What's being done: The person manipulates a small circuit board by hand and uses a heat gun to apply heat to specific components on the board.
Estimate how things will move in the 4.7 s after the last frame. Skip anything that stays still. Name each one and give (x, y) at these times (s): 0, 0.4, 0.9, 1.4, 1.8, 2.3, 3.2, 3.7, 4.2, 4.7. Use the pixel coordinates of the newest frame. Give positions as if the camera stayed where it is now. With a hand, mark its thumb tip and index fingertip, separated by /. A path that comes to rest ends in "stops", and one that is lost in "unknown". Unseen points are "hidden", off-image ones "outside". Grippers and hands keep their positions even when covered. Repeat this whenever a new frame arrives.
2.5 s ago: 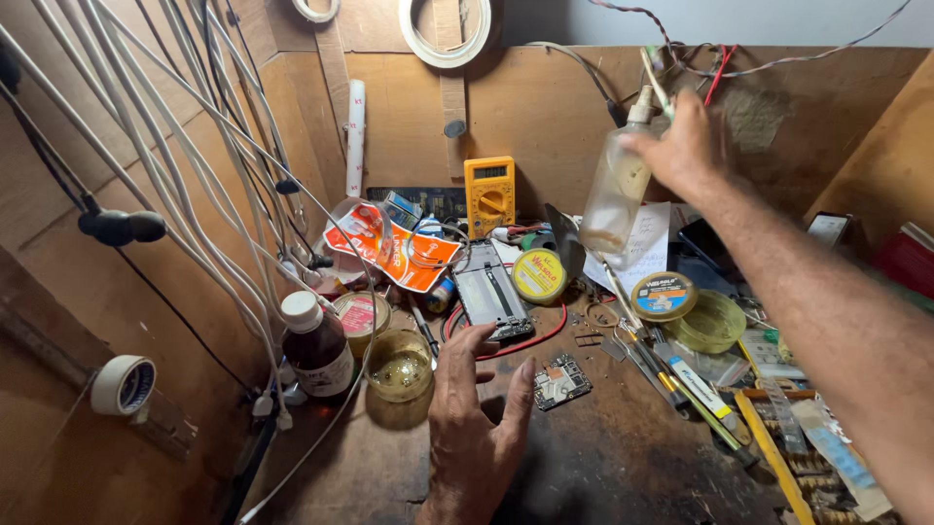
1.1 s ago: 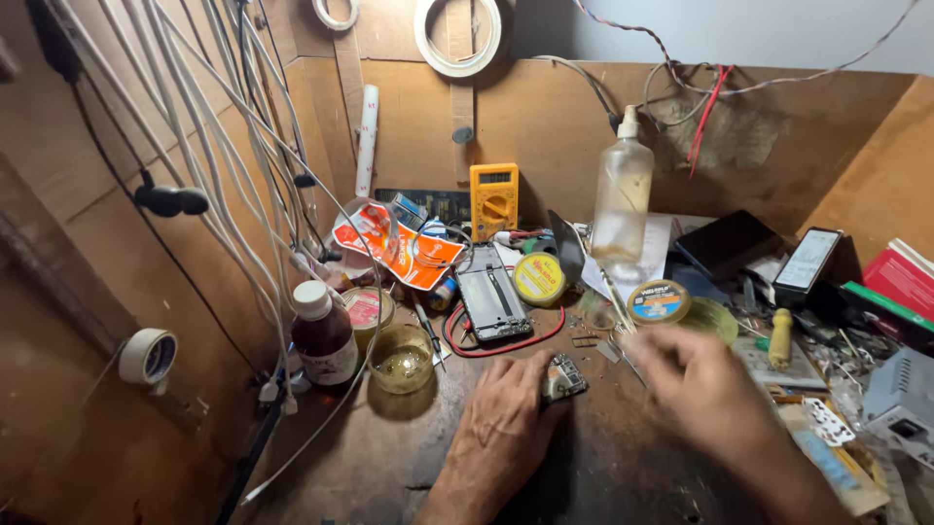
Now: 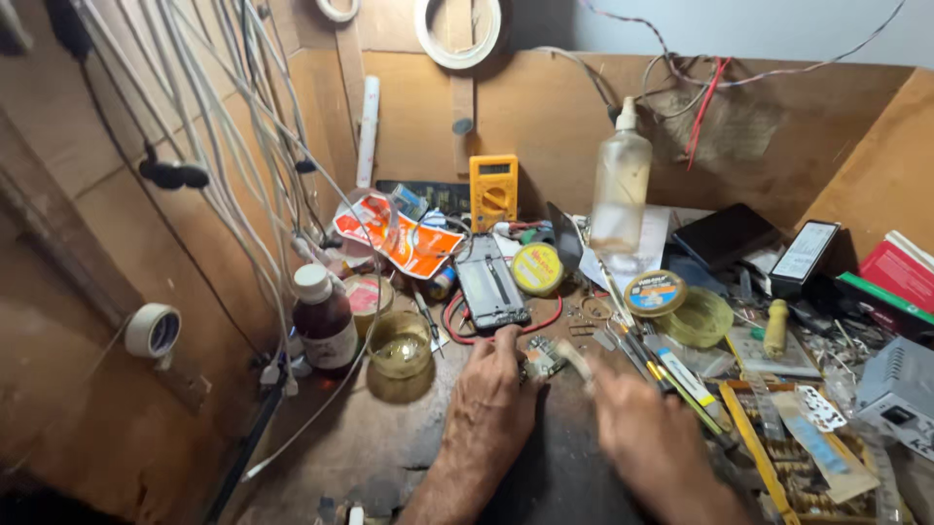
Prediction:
toothbrush: (579, 366) (569, 370) (561, 366) (556, 358) (569, 364) (580, 360) (568, 375) (572, 370) (567, 358) (557, 352)
right hand: (594, 396)/(589, 354) (579, 399)/(572, 361) (574, 387)/(570, 356) (562, 378)/(559, 352) (578, 389)/(572, 357) (587, 392)/(585, 366) (584, 398)/(579, 362) (587, 396)/(584, 365) (577, 386)/(574, 357) (567, 372)/(569, 360)

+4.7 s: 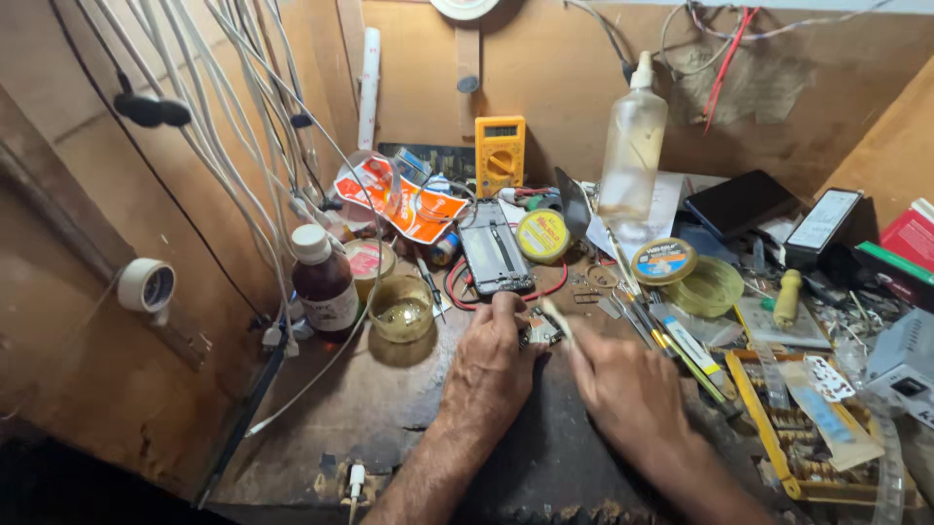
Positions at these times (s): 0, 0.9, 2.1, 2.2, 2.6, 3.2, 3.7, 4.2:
toothbrush: (562, 325) (580, 312) (569, 325) (565, 333) (563, 334) (556, 332) (621, 317) (614, 326)
left hand: (538, 347)/(521, 308) (536, 332)/(520, 293) (535, 334)/(517, 298) (535, 334)/(518, 297) (535, 335)/(516, 299) (537, 334)/(521, 297) (521, 330)/(540, 290) (516, 319)/(510, 301)
right hand: (570, 346)/(573, 334) (583, 345)/(575, 303) (584, 365)/(570, 314) (575, 363)/(562, 317) (575, 360)/(564, 317) (564, 352)/(551, 306) (610, 328)/(615, 284) (605, 335)/(607, 296)

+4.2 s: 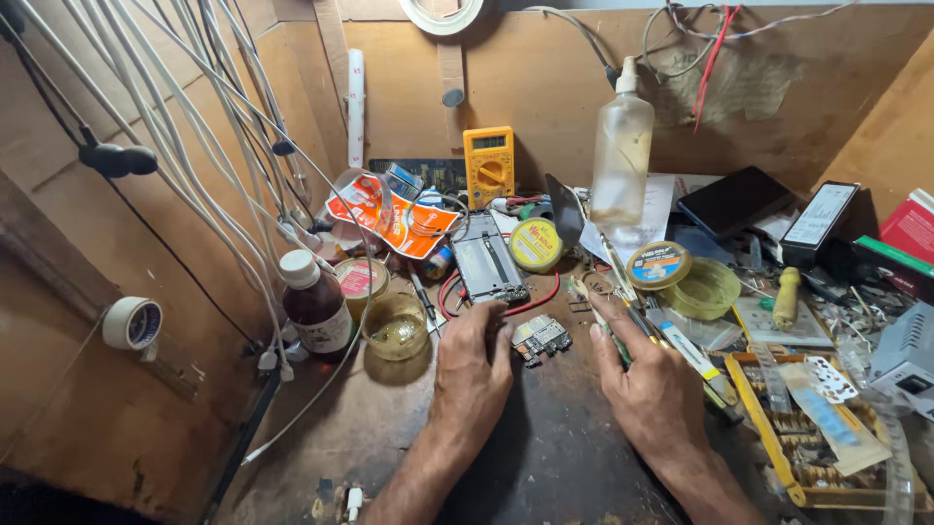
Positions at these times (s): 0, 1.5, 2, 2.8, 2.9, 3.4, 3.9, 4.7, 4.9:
toothbrush: (606, 327) (562, 344) (597, 334) (572, 342) (567, 348) (574, 334) (552, 340) (549, 331) (549, 345)
left hand: (507, 326)/(501, 308) (530, 357)/(495, 305) stops
right hand: (597, 337)/(597, 297) (567, 368)/(556, 321) (593, 355)/(595, 316) (579, 371)/(572, 327) (573, 371)/(566, 325) (582, 369)/(574, 327) (556, 357)/(550, 315) (559, 359)/(546, 317) (555, 365)/(546, 322)

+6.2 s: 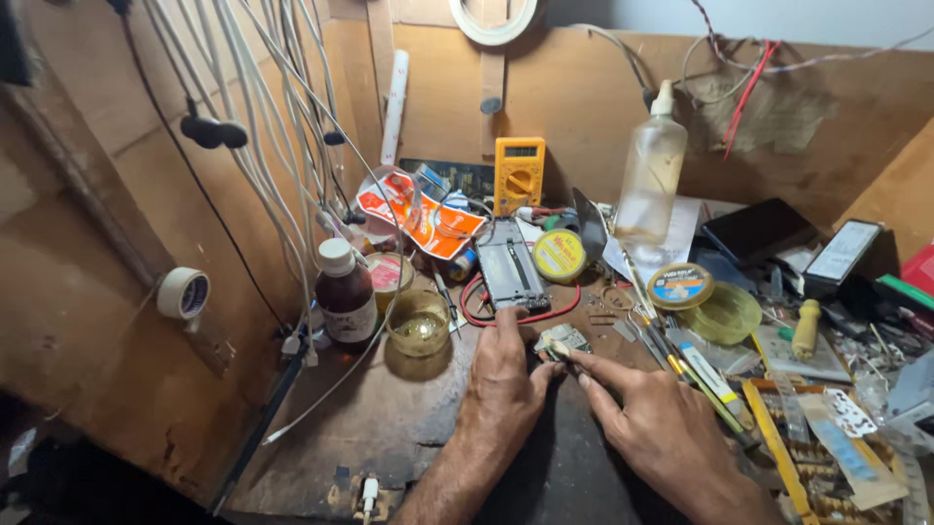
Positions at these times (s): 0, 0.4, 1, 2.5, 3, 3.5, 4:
toothbrush: (574, 363) (586, 348) (605, 335) (612, 360) (668, 339) (669, 344) (614, 355)
left hand: (556, 367)/(524, 313) (555, 366)/(523, 312) (554, 364)/(522, 312) (554, 365)/(523, 312) (549, 368)/(528, 304) (532, 336)/(539, 298) (547, 371)/(518, 311)
right hand: (583, 379)/(576, 348) (595, 361)/(589, 339) (601, 355)/(601, 327) (616, 383)/(617, 349) (662, 353)/(675, 320) (663, 363)/(677, 332) (611, 373)/(615, 329)

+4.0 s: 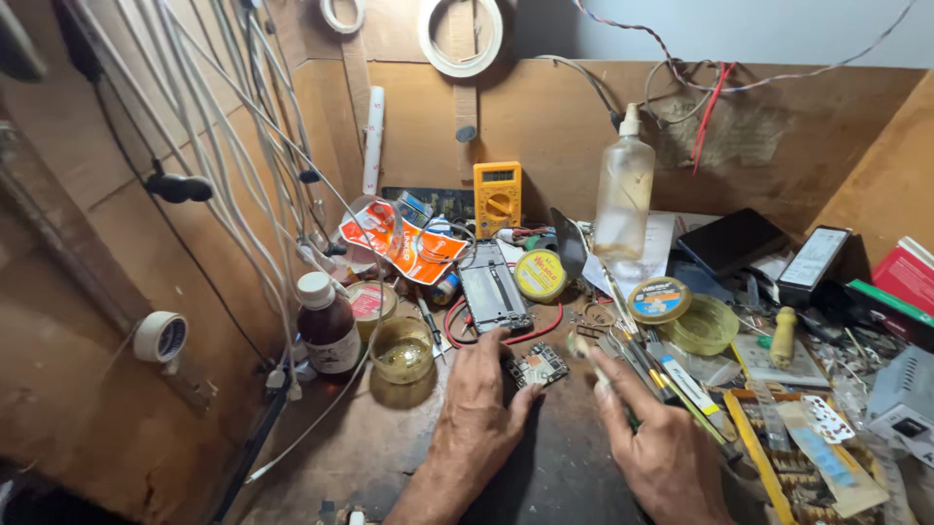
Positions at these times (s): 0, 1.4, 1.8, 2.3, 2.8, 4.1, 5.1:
toothbrush: (598, 370) (566, 365) (563, 366) (564, 363) (566, 370) (572, 364) (557, 379)
right hand: (596, 388)/(598, 344) (573, 397)/(567, 353) (572, 393)/(568, 351) (568, 383)/(561, 343) (566, 384)/(561, 350) (583, 403)/(580, 369) (571, 404)/(560, 367)

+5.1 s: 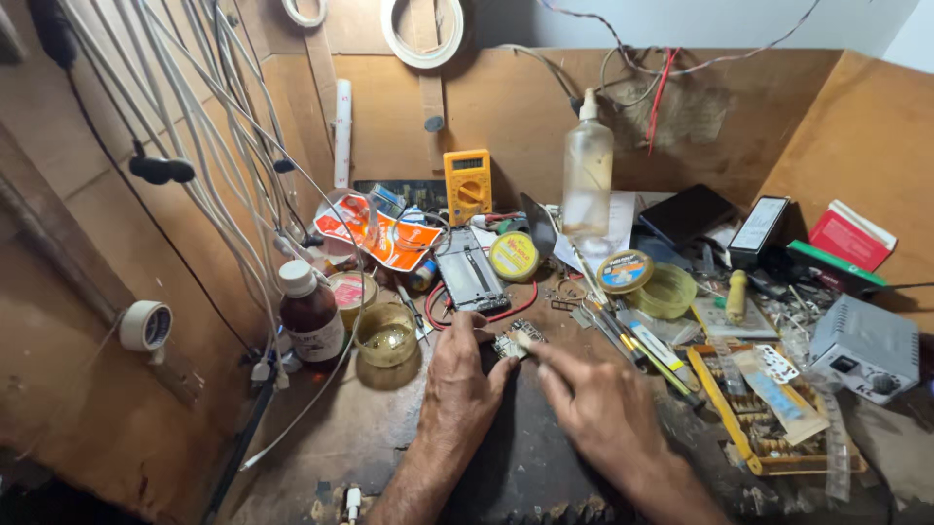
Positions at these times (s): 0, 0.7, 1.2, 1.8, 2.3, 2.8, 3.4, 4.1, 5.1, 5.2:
toothbrush: (533, 351) (545, 354) (539, 348) (549, 350) (535, 335) (520, 336) (526, 327) (528, 330) (543, 356) (545, 340)
left hand: (511, 360)/(480, 319) (510, 359)/(479, 318) (508, 360)/(480, 320) (519, 361)/(520, 348) (515, 361)/(519, 348) (513, 360)/(519, 349) (514, 361)/(518, 351) (514, 360)/(521, 348) (517, 357)/(520, 346) (517, 356)/(520, 341)
right hand: (547, 373)/(535, 340) (547, 366)/(539, 330) (553, 369)/(547, 346) (559, 374)/(554, 338) (543, 367)/(537, 335) (535, 362)/(524, 330) (547, 364)/(538, 332) (545, 368)/(541, 336) stops

